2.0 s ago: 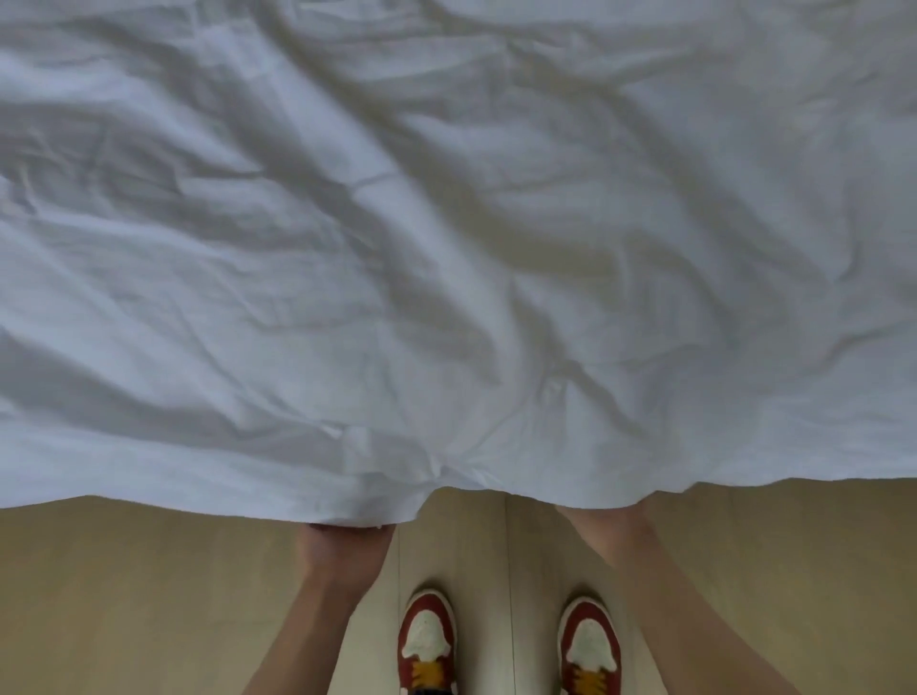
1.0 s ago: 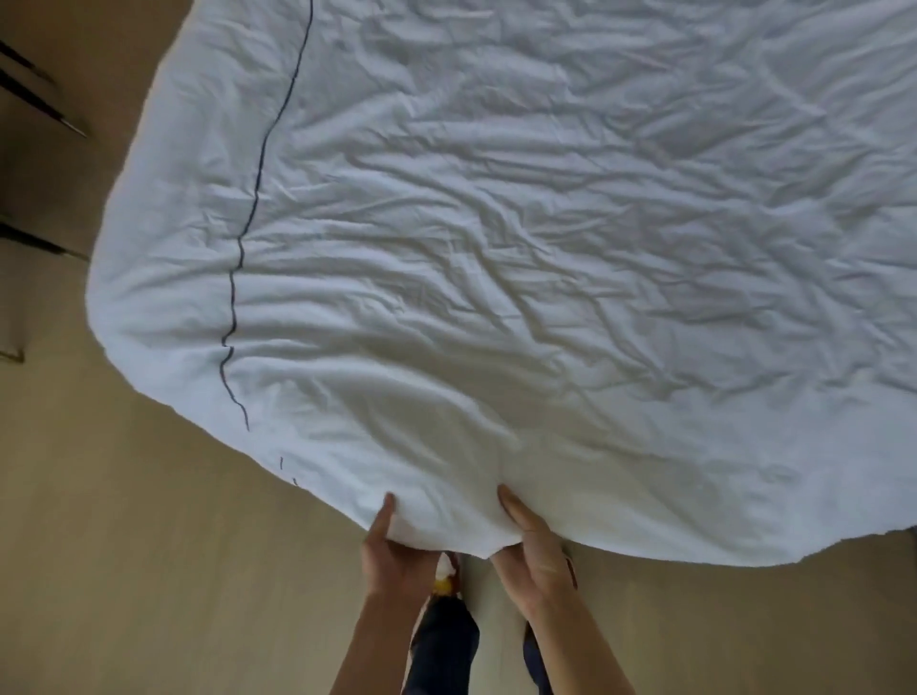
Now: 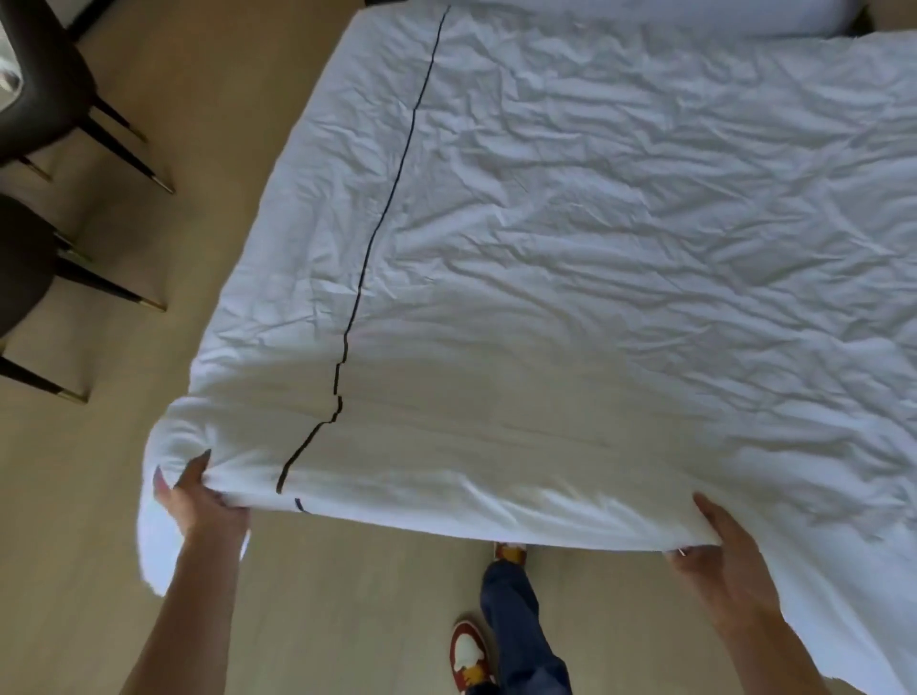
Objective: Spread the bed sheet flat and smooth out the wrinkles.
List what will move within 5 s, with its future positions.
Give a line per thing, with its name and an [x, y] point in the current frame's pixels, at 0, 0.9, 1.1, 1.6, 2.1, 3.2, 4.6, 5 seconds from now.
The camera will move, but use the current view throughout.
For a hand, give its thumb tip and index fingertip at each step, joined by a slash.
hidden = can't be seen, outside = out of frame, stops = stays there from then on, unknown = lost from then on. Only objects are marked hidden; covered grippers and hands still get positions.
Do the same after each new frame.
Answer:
white bed sheet with dark stripe: [587, 294] [545, 138] [529, 144] [527, 164] [511, 177] [489, 167] [470, 170] [494, 165]
left hand: [222, 455]/[184, 444] [349, 47]/[348, 58] [367, 52]/[370, 67] [388, 155]/[379, 150] [316, 178]/[307, 167] [371, 100]/[374, 90] [350, 196]/[353, 184] [319, 234]/[318, 259]
right hand: [690, 499]/[680, 484] [749, 85]/[738, 108] [724, 98]/[717, 121] [592, 173]/[611, 185] [554, 228]/[563, 218] [469, 126]/[474, 116] [481, 217]/[491, 211] [507, 262]/[500, 282]

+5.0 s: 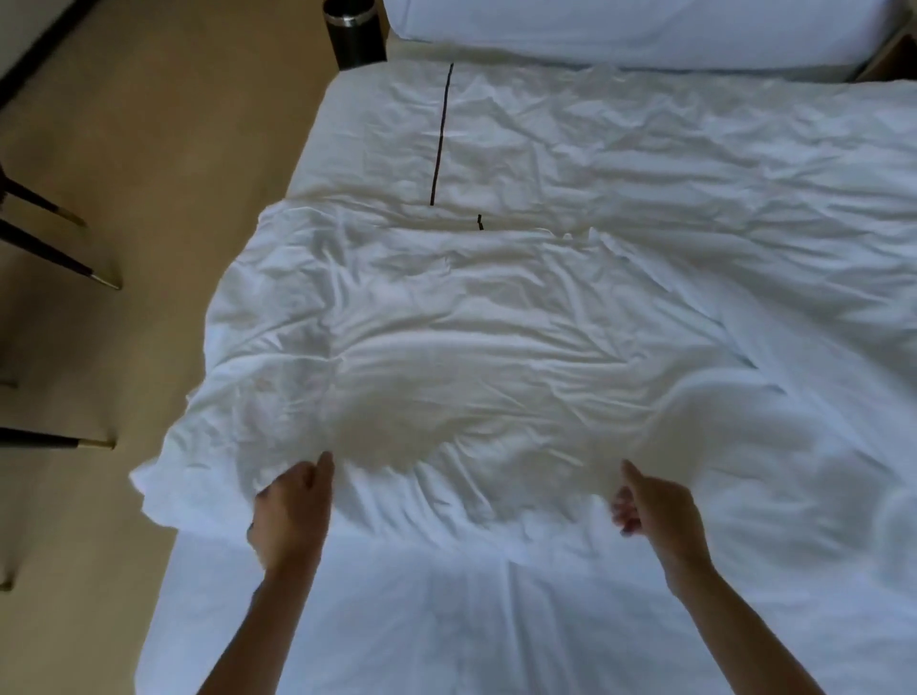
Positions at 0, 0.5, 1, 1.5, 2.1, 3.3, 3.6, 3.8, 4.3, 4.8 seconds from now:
white bed sheet with dark stripe: [587, 322] [609, 346] [611, 467] [663, 444] [906, 511] outside outside outside outside outside
left hand: [324, 456]/[325, 495] [331, 471]/[314, 482] outside outside [786, 685]/outside outside outside outside outside/[892, 439] outside
right hand: [622, 469]/[618, 506] [676, 516]/[685, 514] outside outside outside outside outside outside outside outside

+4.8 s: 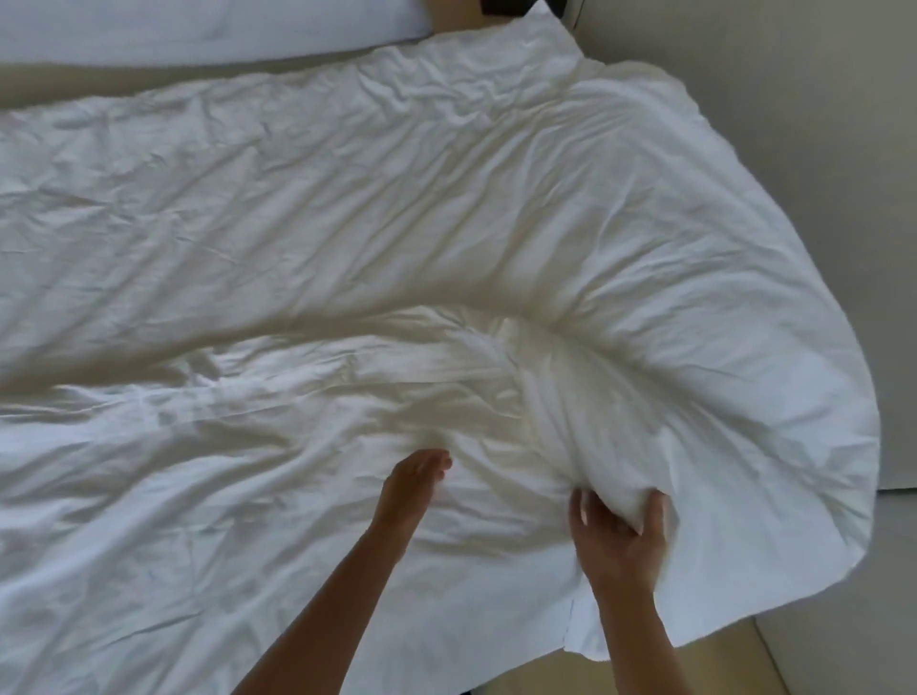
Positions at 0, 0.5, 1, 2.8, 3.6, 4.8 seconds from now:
white bed sheet with dark stripe: [401, 358] [496, 308] [475, 307] [574, 383] [478, 347] [528, 306]
left hand: [448, 458]/[458, 466] [586, 302]/[577, 302] [542, 356]/[537, 356] [638, 618]/[659, 668] [449, 431]/[408, 390] [485, 367]/[458, 343]
right hand: [644, 481]/[621, 476] [850, 259]/[915, 277] [734, 323]/[745, 307] [907, 513]/[912, 548] [672, 353]/[669, 316] [732, 258]/[731, 224]

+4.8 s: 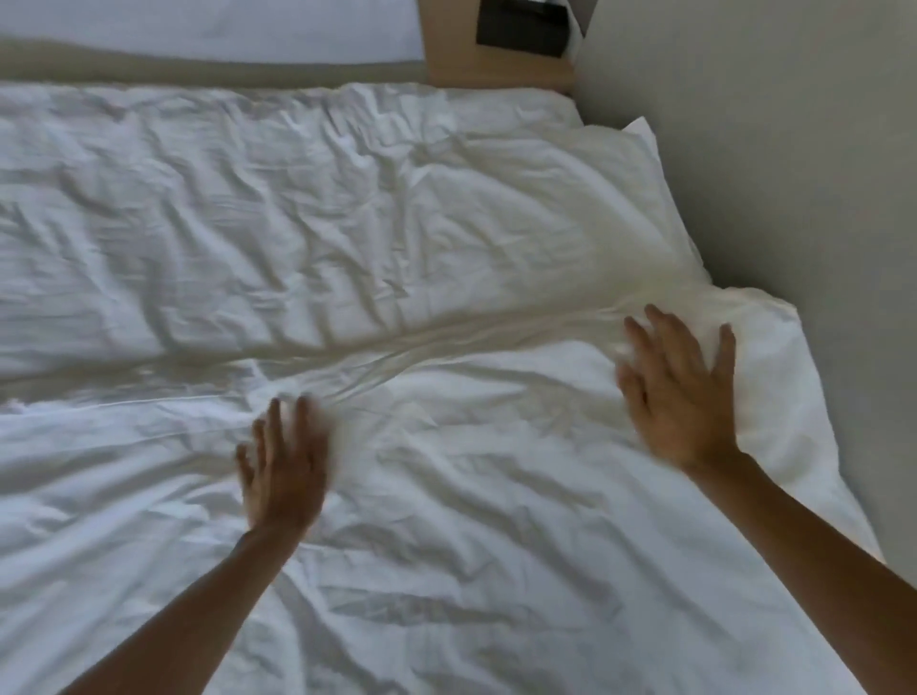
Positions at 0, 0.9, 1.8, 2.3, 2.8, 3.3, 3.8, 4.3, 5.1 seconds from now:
white bed sheet with dark stripe: [387, 380] [438, 408] [495, 354] [487, 352] [350, 382] [175, 379] [116, 386] [129, 384] [141, 369]
left hand: [322, 444]/[305, 407] [449, 603]/[437, 553] [583, 328]/[559, 338] [615, 375]/[607, 339] [327, 418]/[316, 387] [157, 450]/[160, 409] [74, 435]/[98, 396] [33, 445]/[20, 408] [46, 460]/[47, 426]
right hand: [629, 367]/[637, 324] [710, 542]/[715, 496] [751, 334]/[765, 306] [658, 372]/[649, 336] [621, 382]/[637, 347] [383, 435]/[400, 410] [261, 414]/[286, 383] [256, 402]/[279, 371] [257, 459]/[249, 412]

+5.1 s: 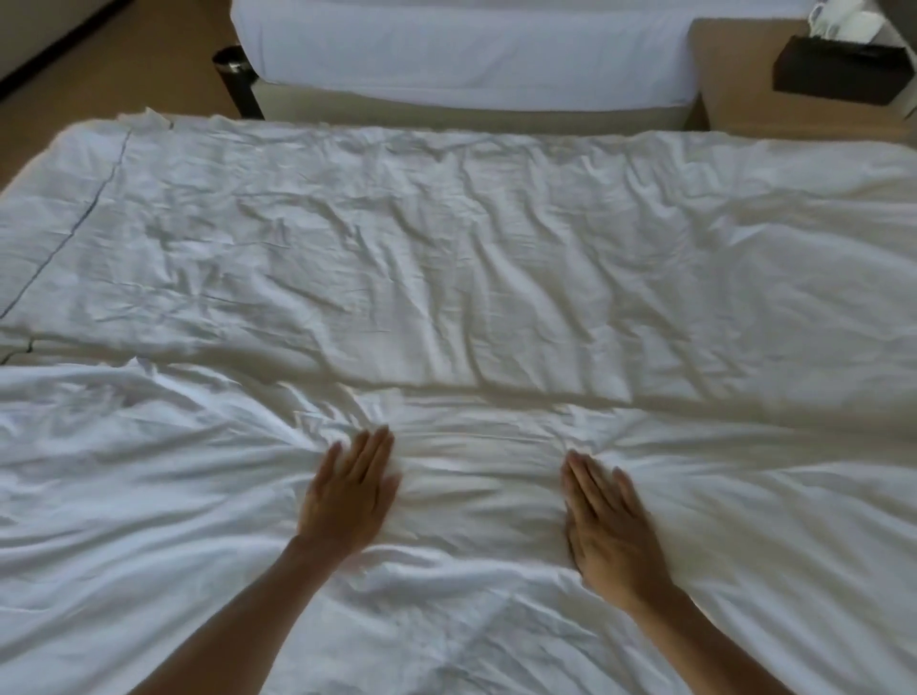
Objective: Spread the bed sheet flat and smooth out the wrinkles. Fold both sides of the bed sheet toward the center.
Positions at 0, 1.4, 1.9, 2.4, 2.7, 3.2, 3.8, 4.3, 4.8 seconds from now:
white bed sheet with dark stripe: [473, 401] [361, 256] [334, 253] [283, 303] [193, 347] [184, 421] [105, 362] [43, 361] [75, 343]
left hand: [390, 474]/[384, 438] [327, 292]/[331, 274] [330, 303]/[333, 276] [317, 271]/[323, 264] [128, 267]/[148, 274] [108, 332]/[129, 335] [10, 308]/[29, 313] outside outside/[34, 274]
right hand: [575, 527]/[568, 471] [418, 178]/[425, 179] [381, 153]/[420, 161] [358, 200]/[343, 186] [291, 278]/[264, 250] [312, 351]/[309, 312] [220, 307]/[253, 285] [116, 308]/[117, 294] [138, 372]/[106, 342]

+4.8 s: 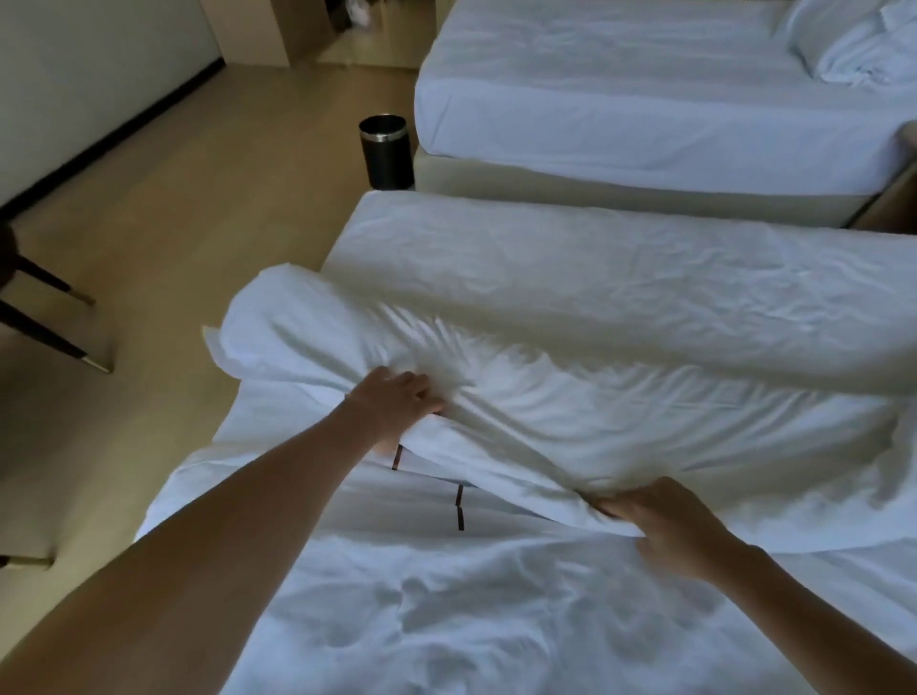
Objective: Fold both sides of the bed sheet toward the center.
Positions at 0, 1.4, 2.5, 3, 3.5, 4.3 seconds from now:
white bed sheet with dark stripe: [545, 502] [526, 590] outside outside outside outside
left hand: [390, 425]/[440, 399] [246, 537]/[267, 494] outside outside outside outside
right hand: [660, 548]/[577, 499] [690, 609]/[693, 559] outside outside outside outside

